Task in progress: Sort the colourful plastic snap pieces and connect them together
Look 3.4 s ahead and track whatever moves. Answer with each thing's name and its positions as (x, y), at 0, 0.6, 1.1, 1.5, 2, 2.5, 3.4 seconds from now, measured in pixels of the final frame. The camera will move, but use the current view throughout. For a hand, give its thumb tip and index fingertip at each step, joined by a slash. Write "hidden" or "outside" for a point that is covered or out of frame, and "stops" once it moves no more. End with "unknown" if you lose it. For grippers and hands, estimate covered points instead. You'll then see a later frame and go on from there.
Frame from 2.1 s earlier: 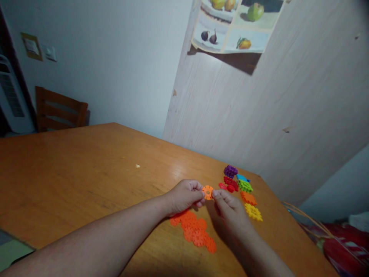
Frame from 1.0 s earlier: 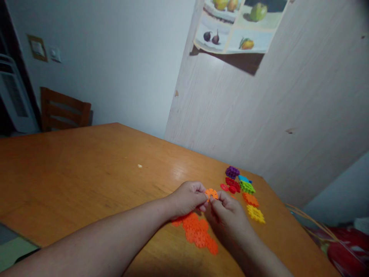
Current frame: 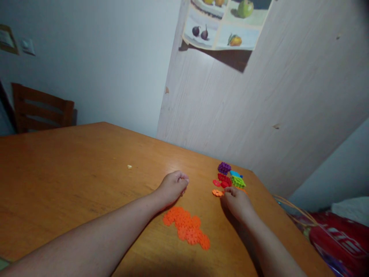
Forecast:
orange snowflake disc: (205, 244) (205, 244) (205, 244) (205, 244) (213, 217) (227, 192) hidden
right hand: (225, 195)/(223, 199) (225, 199)/(219, 194) (214, 213)/(214, 215) (211, 252)/(209, 237) (219, 225)/(217, 221) (229, 196)/(229, 195) (213, 205)/(214, 208)

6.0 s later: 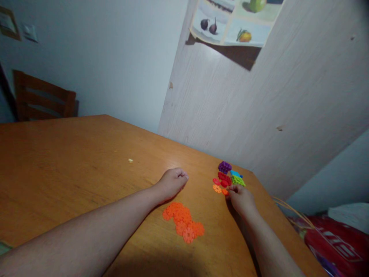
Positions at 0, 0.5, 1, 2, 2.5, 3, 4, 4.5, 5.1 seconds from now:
orange snowflake disc: (199, 229) (199, 229) (199, 229) (224, 190) (225, 191) (225, 191) (226, 192) hidden hidden
orange snowflake disc: hidden hidden hidden hidden hidden hidden (195, 210) (206, 201) (205, 201)
right hand: (230, 192)/(228, 192) (229, 190)/(228, 186) (207, 224)/(205, 217) (226, 189)/(228, 190) (227, 189)/(228, 191) (218, 192)/(220, 196) (196, 218)/(196, 216) (210, 197)/(212, 203) (207, 206)/(209, 203)

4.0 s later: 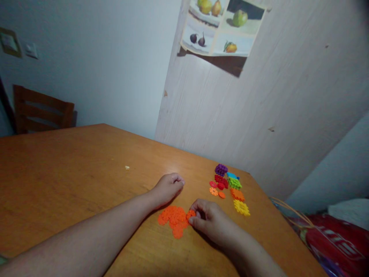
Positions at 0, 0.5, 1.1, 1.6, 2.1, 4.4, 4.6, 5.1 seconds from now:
orange snowflake disc: (192, 214) (203, 205) (202, 205) (223, 190) hidden hidden hidden hidden
right hand: (192, 222)/(193, 220) (206, 200)/(209, 207) (204, 209)/(205, 206) (225, 188)/(226, 191) unknown

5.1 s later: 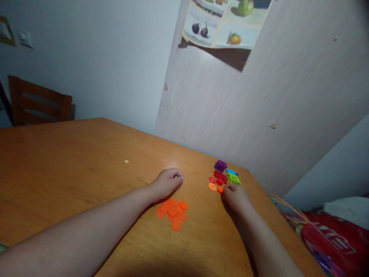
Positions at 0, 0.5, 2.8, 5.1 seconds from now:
right hand: (226, 189)/(224, 194) (190, 211)/(183, 202) (204, 193)/(202, 195) unknown

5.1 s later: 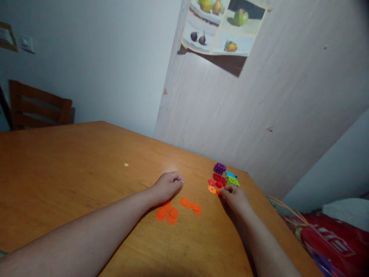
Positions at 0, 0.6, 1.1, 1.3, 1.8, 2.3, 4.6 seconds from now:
orange snowflake disc: (195, 207) (195, 207) (195, 207) (195, 207) (197, 206) (224, 188) hidden

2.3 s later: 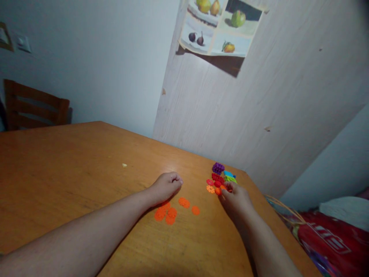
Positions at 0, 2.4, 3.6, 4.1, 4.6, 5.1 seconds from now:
orange snowflake disc: (183, 202) (183, 202) (184, 204) (185, 204) (188, 192) (188, 190)
left hand: (183, 184)/(181, 187) (182, 185)/(181, 187) (181, 185)/(181, 186) (179, 187)/(180, 188) (186, 196)/(186, 194) (186, 194)/(187, 184)
right hand: (222, 191)/(222, 190) (209, 191)/(210, 194) (189, 203)/(188, 203) (189, 208)/(190, 205) (188, 195)/(192, 192) (187, 197)/(188, 191)

